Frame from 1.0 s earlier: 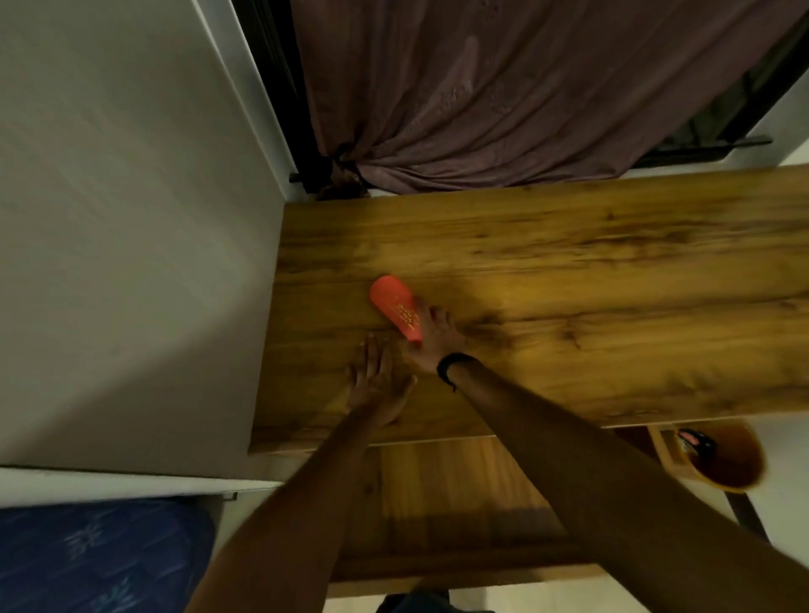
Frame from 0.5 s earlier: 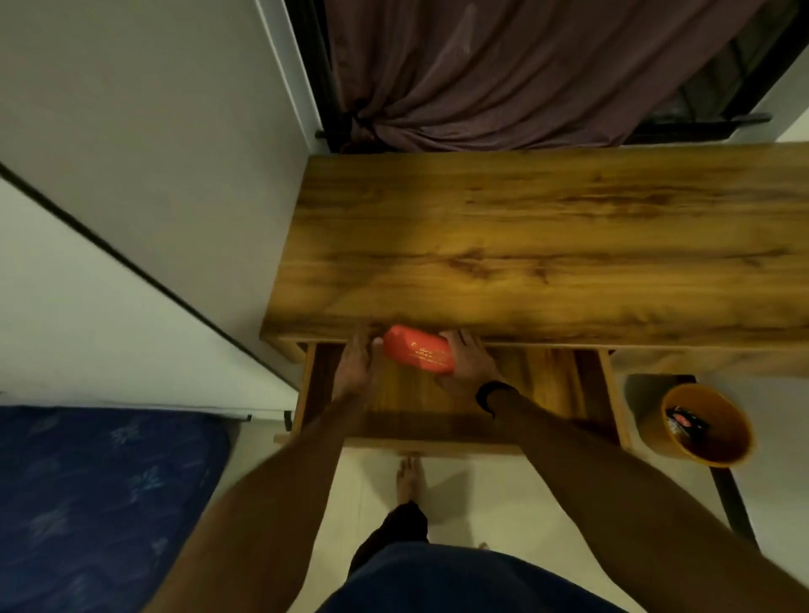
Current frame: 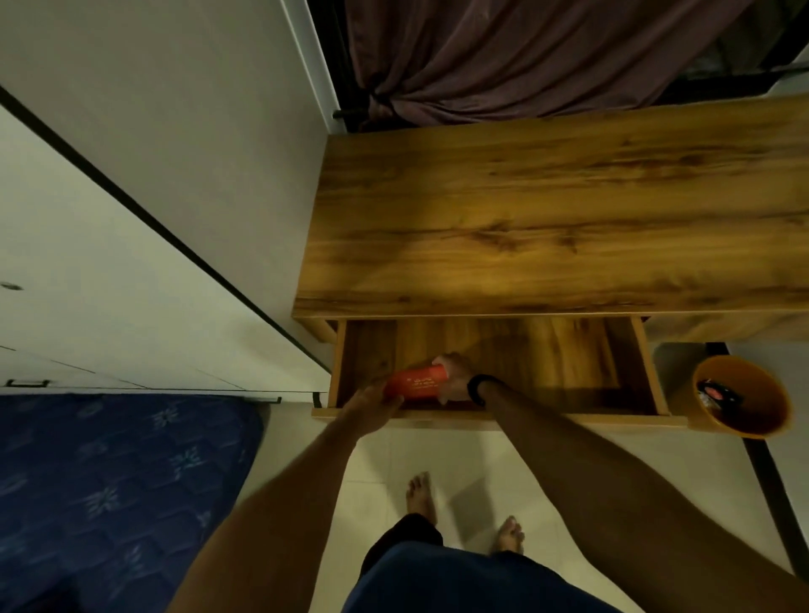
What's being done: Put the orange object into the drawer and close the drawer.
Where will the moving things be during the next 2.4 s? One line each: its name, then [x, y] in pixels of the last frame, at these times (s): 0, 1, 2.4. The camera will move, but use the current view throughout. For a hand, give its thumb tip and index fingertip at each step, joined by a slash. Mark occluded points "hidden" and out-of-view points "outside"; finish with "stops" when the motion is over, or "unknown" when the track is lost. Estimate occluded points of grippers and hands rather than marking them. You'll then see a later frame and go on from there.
orange oblong case: [416, 382] [396, 392] hidden
wooden drawer: [496, 372] [488, 376] [488, 326]
left hand: [407, 398]/[395, 380] [412, 415]/[393, 390] [427, 285]/[431, 305]
right hand: [441, 407]/[433, 369] [460, 406]/[475, 390] [520, 278]/[510, 280]

